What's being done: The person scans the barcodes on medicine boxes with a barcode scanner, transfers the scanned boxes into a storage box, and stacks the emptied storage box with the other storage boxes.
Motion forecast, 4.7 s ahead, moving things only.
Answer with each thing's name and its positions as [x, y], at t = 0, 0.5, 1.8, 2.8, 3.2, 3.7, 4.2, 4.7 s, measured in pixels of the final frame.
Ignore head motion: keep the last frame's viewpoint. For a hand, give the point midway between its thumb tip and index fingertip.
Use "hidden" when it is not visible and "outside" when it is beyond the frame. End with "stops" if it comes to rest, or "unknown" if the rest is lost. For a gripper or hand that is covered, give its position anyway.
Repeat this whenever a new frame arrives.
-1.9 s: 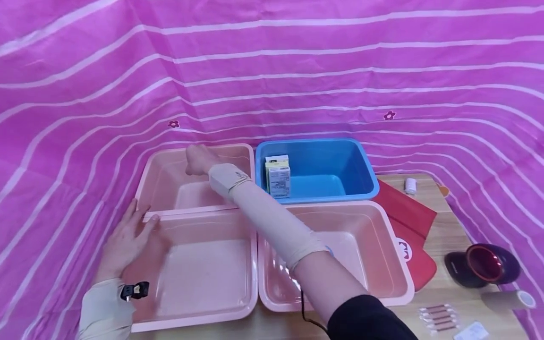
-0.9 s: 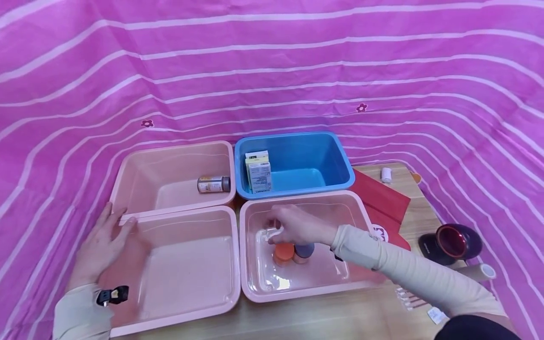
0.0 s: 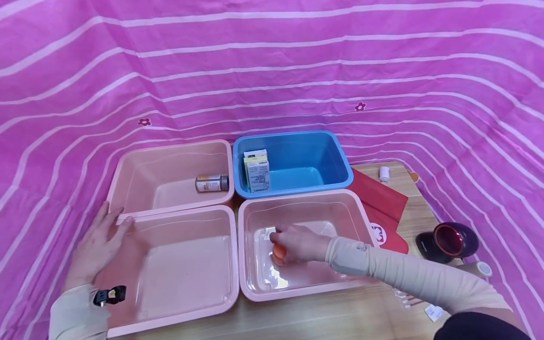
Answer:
orange bottle with orange cap: [279, 253] [278, 254] [396, 210] [434, 229] [434, 230] [427, 219] [388, 193] [318, 166]
right hand: [265, 247] [264, 245] [402, 209] [438, 225] [439, 227] [433, 216] [393, 190] [322, 163]

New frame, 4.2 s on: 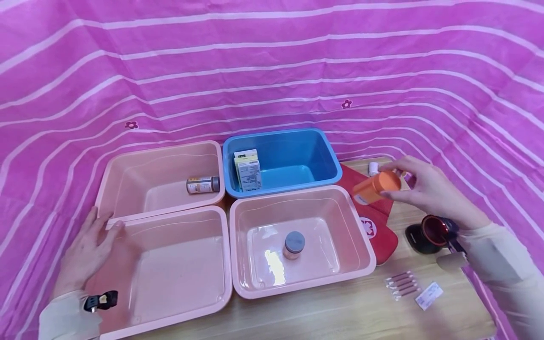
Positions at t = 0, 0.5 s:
orange bottle with orange cap: [377, 188] [307, 164]
right hand: [380, 184] [310, 160]

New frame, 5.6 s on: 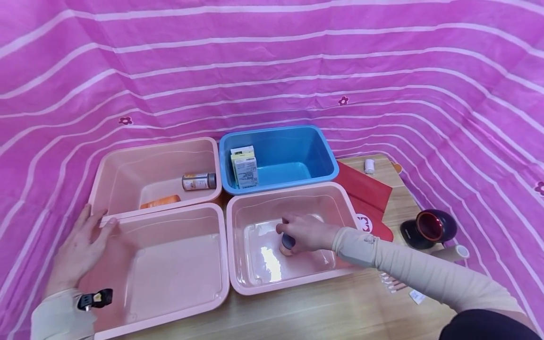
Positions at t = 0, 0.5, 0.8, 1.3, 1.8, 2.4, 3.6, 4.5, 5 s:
medicine bottle with gray cap: [288, 244] [288, 244] [288, 242] [314, 215] [377, 197] [407, 212] [416, 218] [369, 189] [311, 168]
right hand: [276, 244] [276, 241] [280, 245] [313, 217] [379, 194] [410, 206] [420, 212] [371, 184] [310, 165]

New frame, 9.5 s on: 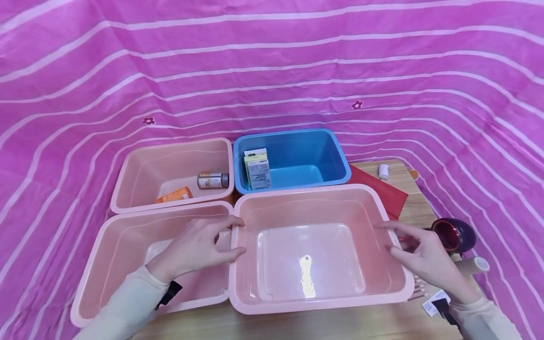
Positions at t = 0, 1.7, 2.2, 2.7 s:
pink plastic storage box: [318, 250] [156, 243] [115, 252] hidden
left hand: [241, 239] [39, 229] unknown
right hand: [381, 239] [262, 214] [212, 229] unknown

